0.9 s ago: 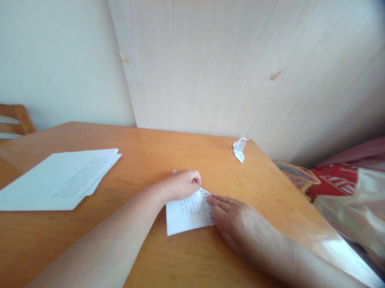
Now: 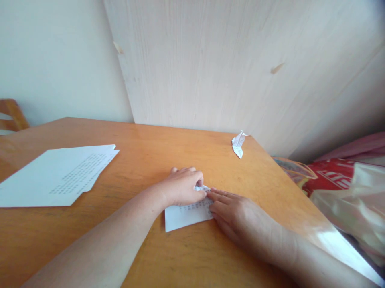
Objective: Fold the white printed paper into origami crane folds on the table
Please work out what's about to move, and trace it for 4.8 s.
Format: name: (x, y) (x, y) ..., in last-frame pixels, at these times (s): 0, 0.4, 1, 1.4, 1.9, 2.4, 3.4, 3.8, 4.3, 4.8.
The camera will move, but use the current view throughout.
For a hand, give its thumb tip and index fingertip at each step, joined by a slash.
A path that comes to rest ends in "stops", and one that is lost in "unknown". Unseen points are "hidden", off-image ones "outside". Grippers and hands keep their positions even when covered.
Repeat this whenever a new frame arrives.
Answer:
right hand: (218, 216)/(214, 225) (218, 215)/(216, 223) (218, 215)/(212, 220) (219, 219)/(211, 219) (221, 215)/(213, 216) (215, 198)/(208, 199) (212, 195)/(198, 188) (213, 193)/(201, 193) (228, 203)/(211, 196) (244, 213)/(228, 205)

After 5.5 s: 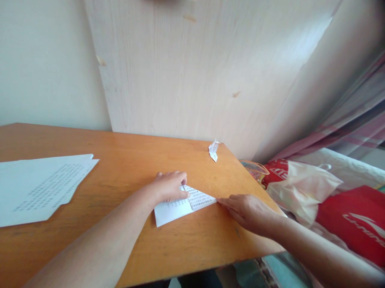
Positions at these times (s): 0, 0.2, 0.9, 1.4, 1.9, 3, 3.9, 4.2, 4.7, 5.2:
white printed paper sheet: (181, 204) (181, 203) (181, 204) (181, 204) (181, 204) (181, 204) (187, 184) (203, 172) (200, 181) (192, 197)
left hand: (190, 195)/(185, 186) (190, 195)/(185, 187) (190, 195)/(185, 187) (189, 195)/(184, 186) (191, 193)/(184, 185) (189, 194)/(185, 187) (168, 148)/(174, 162) (185, 159)/(188, 169) (191, 175)/(191, 173) (189, 180)/(190, 175)
right hand: (229, 208)/(217, 204) (231, 210)/(220, 205) (210, 200)/(210, 205) (199, 194)/(198, 198) (191, 190)/(186, 191) (225, 203)/(223, 209) (213, 189)/(213, 197) (215, 179)/(213, 190) (219, 175)/(209, 181) (212, 187)/(212, 175)

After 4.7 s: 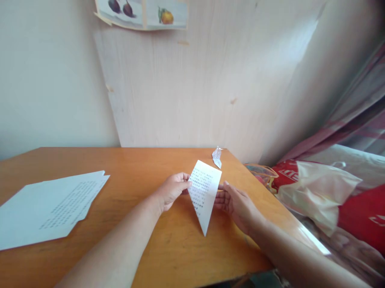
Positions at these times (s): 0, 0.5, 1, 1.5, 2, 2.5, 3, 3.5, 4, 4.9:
white printed paper sheet: (205, 190) (198, 206) (199, 208) (200, 212) (199, 210) (198, 209) stops
left hand: (195, 184)/(195, 183) (194, 190)/(195, 185) (191, 200)/(196, 194) (191, 213)/(195, 208) (193, 221)/(195, 209) (192, 224)/(196, 209) (193, 227)/(195, 209) (193, 229)/(195, 206) (193, 228)/(201, 201) (194, 226)/(198, 203)
right hand: (223, 183)/(214, 190) (217, 195)/(217, 183) (226, 203)/(218, 201) (228, 217)/(215, 208) (220, 210)/(216, 210) (210, 200)/(211, 201) stops

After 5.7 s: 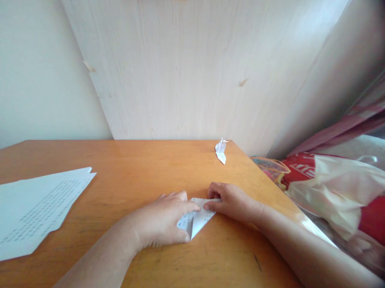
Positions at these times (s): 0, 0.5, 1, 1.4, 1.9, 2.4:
right hand: (208, 206)/(212, 201) (210, 205)/(214, 201) (222, 200)/(225, 200) (224, 202)/(227, 203) (225, 202)/(227, 204) unknown

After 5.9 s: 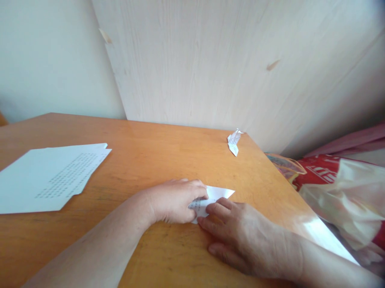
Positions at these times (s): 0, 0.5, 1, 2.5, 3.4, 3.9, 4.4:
right hand: (213, 250)/(200, 233) (218, 282)/(197, 231) (217, 204)/(219, 208) (226, 200)/(232, 192) (238, 194)/(239, 190) (241, 191)/(240, 189) (221, 195)/(234, 189)

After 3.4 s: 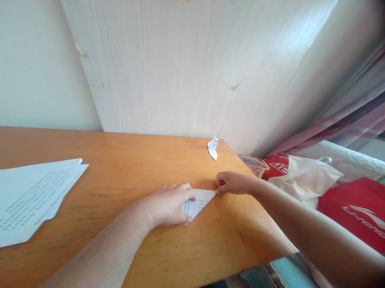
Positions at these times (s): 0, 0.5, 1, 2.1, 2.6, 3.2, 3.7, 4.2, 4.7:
white printed paper sheet: (189, 206) (189, 206) (189, 205) (189, 204) (190, 203) (189, 203) (188, 194) (184, 174) (188, 169)
left hand: (190, 222)/(197, 204) (190, 222)/(197, 205) (191, 222)/(196, 197) (191, 224)/(188, 197) (191, 217)/(191, 195) (187, 233)/(190, 199) (187, 199)/(188, 194) (179, 170)/(177, 170) (182, 167)/(179, 168)
right hand: (221, 193)/(221, 190) (223, 190)/(222, 188) (207, 196)/(217, 189) (192, 191)/(201, 188) (203, 181)/(204, 184) (205, 187)/(198, 180) (212, 159)/(211, 167) (220, 154)/(214, 157) (206, 164)/(203, 167)

